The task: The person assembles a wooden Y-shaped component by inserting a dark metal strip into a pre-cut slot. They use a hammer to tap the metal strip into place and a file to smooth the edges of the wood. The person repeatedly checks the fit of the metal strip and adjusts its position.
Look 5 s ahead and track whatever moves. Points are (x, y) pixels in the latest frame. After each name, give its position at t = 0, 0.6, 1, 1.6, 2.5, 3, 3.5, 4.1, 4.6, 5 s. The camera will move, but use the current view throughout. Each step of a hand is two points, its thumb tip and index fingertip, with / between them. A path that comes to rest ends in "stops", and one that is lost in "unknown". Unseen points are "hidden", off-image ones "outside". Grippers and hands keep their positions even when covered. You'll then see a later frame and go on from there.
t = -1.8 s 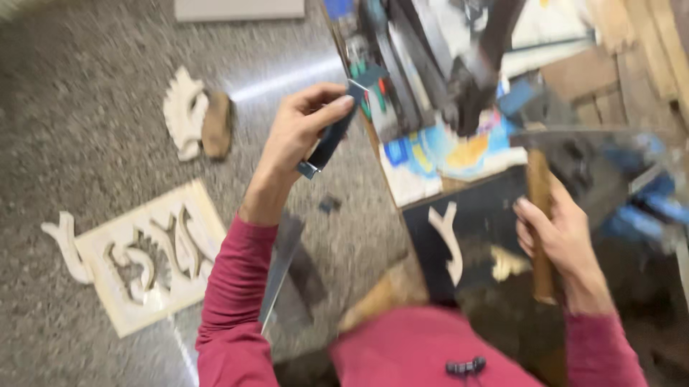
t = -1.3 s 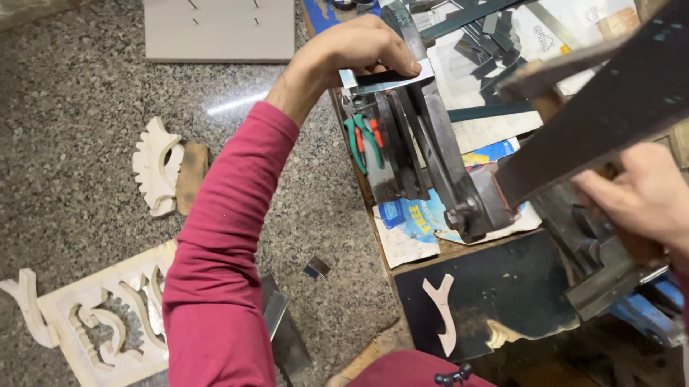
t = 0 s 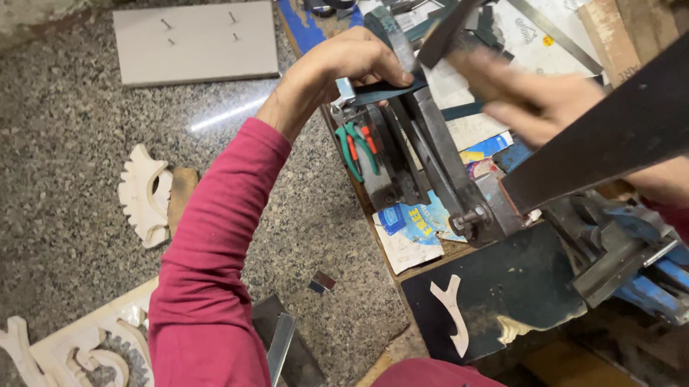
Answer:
bent dark metal strip: (379, 92) (377, 95) (373, 100) (371, 96) (392, 138) (392, 141) (388, 143) (393, 290) outside outside
wooden-handled hammer: (490, 84) (485, 94) (496, 94) (497, 122) (506, 121) (497, 127) (529, 182) (522, 293) (527, 296) (527, 296)
left hand: (402, 80)/(397, 82) (400, 81)/(391, 86) (400, 83)/(389, 86) (395, 82)/(385, 84) (410, 125)/(406, 128) (414, 124)/(411, 126) (409, 125)/(405, 127) (385, 281)/(383, 251) outside/(398, 373) outside/(346, 372)
right hand: (490, 108)/(479, 45) (483, 116)/(472, 58) (493, 125)/(485, 59) (501, 155)/(488, 94) (514, 158)/(492, 109) (513, 163)/(495, 112) (522, 197)/(507, 162) (518, 310)/(527, 283) outside (427, 369)/(425, 345)

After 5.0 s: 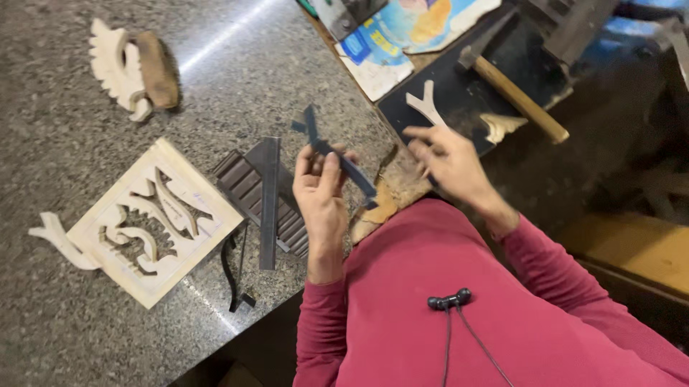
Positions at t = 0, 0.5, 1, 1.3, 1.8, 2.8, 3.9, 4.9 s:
bent dark metal strip: (334, 157) (326, 171) (368, 149) (422, 142) (480, 109) (467, 128) (426, 134) (427, 142)
Y-shaped wooden piece: (433, 114) (398, 151) (411, 154) (454, 143) (512, 124) (503, 136) (454, 137) (459, 146)
left hand: (335, 156)/(330, 142) (330, 172)/(332, 147) (396, 157)/(379, 129) (453, 144)/(431, 113) (525, 137)/(498, 91) (457, 141)/(486, 111) (418, 135)/(413, 111) (425, 145)/(415, 114)
right hand: (418, 152)/(415, 135) (416, 191)/(417, 169) (451, 184)/(435, 168) (493, 180)/(481, 155) (533, 176)/(533, 145) (507, 175)/(516, 144) (479, 174)/(472, 140) (482, 184)/(475, 144)

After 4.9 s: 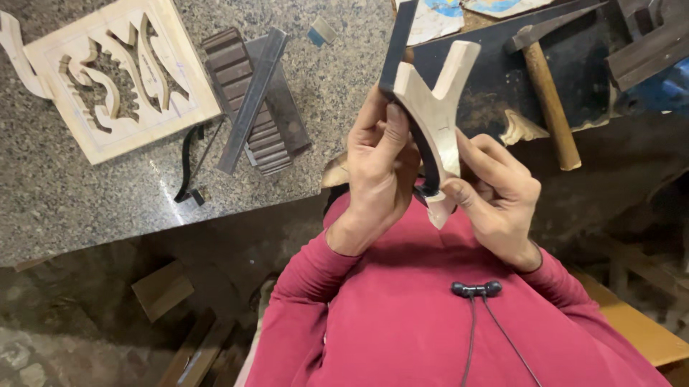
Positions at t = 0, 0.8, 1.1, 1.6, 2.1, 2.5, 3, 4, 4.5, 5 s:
bent dark metal strip: (401, 108) (414, 116) (407, 122) (410, 121) (418, 117) (419, 120) (398, 142) (310, 159) (283, 156) (283, 155)
Y-shaped wooden piece: (440, 129) (472, 146) (475, 147) (480, 152) (481, 148) (468, 142) (471, 60) stops
left hand: (394, 110)/(401, 68) (409, 140)/(423, 105) (407, 145)/(420, 115) (415, 142)/(427, 126) (418, 142)/(433, 124) (417, 135)/(428, 122) (400, 136)/(405, 124) (303, 188)/(297, 178) (301, 185)/(301, 180) (289, 177)/(287, 179)
right hand: (445, 182)/(456, 133) (469, 193)/(483, 150) (470, 194)/(486, 153) (469, 201)/(485, 160) (473, 202)/(485, 163) (469, 197)/(481, 151) (482, 112)/(499, 83) (351, 183)/(344, 176) unknown

